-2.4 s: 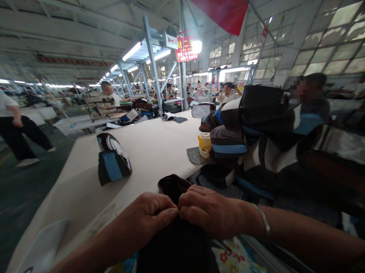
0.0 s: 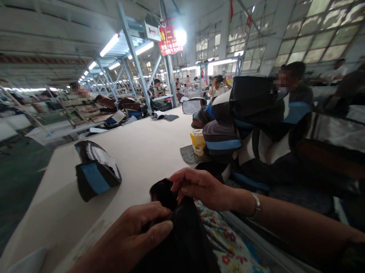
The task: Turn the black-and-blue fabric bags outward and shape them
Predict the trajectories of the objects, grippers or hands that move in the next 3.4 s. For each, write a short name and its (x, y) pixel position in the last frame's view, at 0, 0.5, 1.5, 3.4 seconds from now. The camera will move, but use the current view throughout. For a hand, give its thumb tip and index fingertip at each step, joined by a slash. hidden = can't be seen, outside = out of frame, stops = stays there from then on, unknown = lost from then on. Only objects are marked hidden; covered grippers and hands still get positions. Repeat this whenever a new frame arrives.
black fabric bag with grey lining: (180, 234) (181, 227) (180, 238) (259, 142)
left hand: (170, 226)/(170, 228) (172, 217)/(171, 232) (176, 230)/(179, 240) unknown
right hand: (182, 191)/(172, 182) (183, 219)/(177, 199) (184, 227)/(188, 223) (359, 108)/(350, 124)

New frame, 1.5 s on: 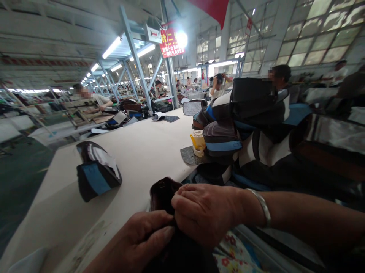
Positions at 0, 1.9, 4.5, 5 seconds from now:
black fabric bag with grey lining: (180, 239) (258, 144) hidden hidden
right hand: (183, 228)/(188, 224) (356, 112)/(348, 127) unknown

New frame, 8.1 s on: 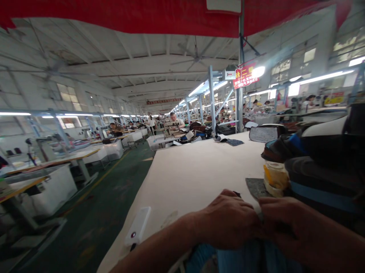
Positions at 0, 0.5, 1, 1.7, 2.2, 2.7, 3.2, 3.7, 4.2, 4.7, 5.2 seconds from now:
black fabric bag with blue stripe: (234, 259) (216, 239) (226, 217) (219, 254) (227, 254) (233, 259) (242, 260) (246, 259) (254, 266) (261, 269) (264, 272)
left hand: (269, 244)/(257, 238) (212, 241)/(209, 246) outside/(234, 264) (237, 249)/(229, 243) (233, 252)/(235, 246) (234, 247)/(235, 246) (233, 231)/(233, 241) (235, 225)/(231, 238) (246, 237)/(241, 241) (255, 245)/(247, 247) (256, 250)/(249, 251)
right hand: (268, 234)/(280, 241) (237, 254)/(231, 242) (251, 265)/(252, 253) (239, 259)/(239, 235) (235, 246)/(242, 240) (239, 241)/(243, 243) (247, 239)/(241, 235) (246, 242)/(242, 234) (252, 237)/(244, 232) (262, 258)/(251, 238) (265, 253)/(251, 237)

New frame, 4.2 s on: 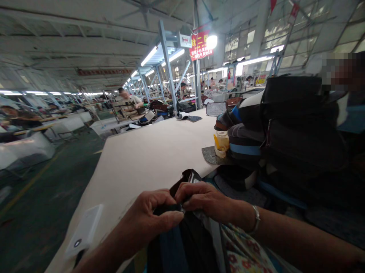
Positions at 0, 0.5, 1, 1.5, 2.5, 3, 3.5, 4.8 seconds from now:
black fabric bag with blue stripe: (185, 239) (189, 241) (191, 242) (191, 243) (169, 195) (171, 193) (174, 190) (193, 244)
left hand: (180, 214)/(177, 219) (186, 220)/(181, 223) (186, 224)/(183, 225) (181, 222)/(177, 228) (175, 241)/(170, 235) (165, 237)/(164, 244) (167, 228)/(162, 241) (185, 222)/(177, 237)
right hand: (187, 211)/(181, 207) (190, 231)/(185, 213) (193, 225)/(185, 211) (198, 210)/(189, 212) (174, 216)/(178, 222) (170, 226)/(177, 222) (170, 230)/(179, 222) (194, 223)/(204, 223)

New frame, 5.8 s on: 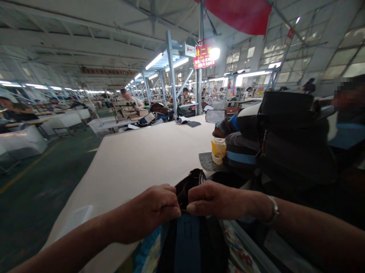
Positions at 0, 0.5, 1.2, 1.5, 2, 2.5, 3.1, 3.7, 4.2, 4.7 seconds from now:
black fabric bag with blue stripe: (190, 234) (195, 234) (178, 191) (186, 191) (176, 192) (175, 200) (162, 209) (179, 214) (194, 211) (200, 214)
left hand: (182, 212)/(170, 223) (181, 195)/(180, 220) (182, 208)/(165, 216) (180, 200)/(163, 208) (168, 180)/(171, 175) (174, 174)/(174, 178) (160, 197)/(166, 208) (180, 194)/(179, 197) (187, 191)/(185, 198) (190, 190)/(193, 197)
right hand: (188, 216)/(204, 213) (191, 221)/(205, 218) (178, 207)/(194, 211) (200, 186)/(188, 191) (193, 195)/(189, 198) unknown

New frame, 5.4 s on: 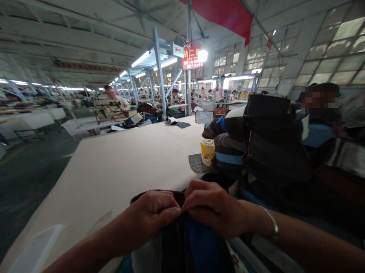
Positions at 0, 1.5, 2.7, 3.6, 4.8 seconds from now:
black fabric bag with blue stripe: (182, 241) (151, 256) (157, 258) (152, 265) (150, 263)
left hand: (181, 211)/(172, 224) (156, 229)/(149, 235) (156, 228)/(155, 243) (153, 237)/(153, 251) (143, 219)/(144, 246)
right hand: (193, 209)/(186, 213) (163, 234)/(162, 219) (172, 220)/(161, 222) (161, 225)/(162, 232) (159, 240)/(168, 242)

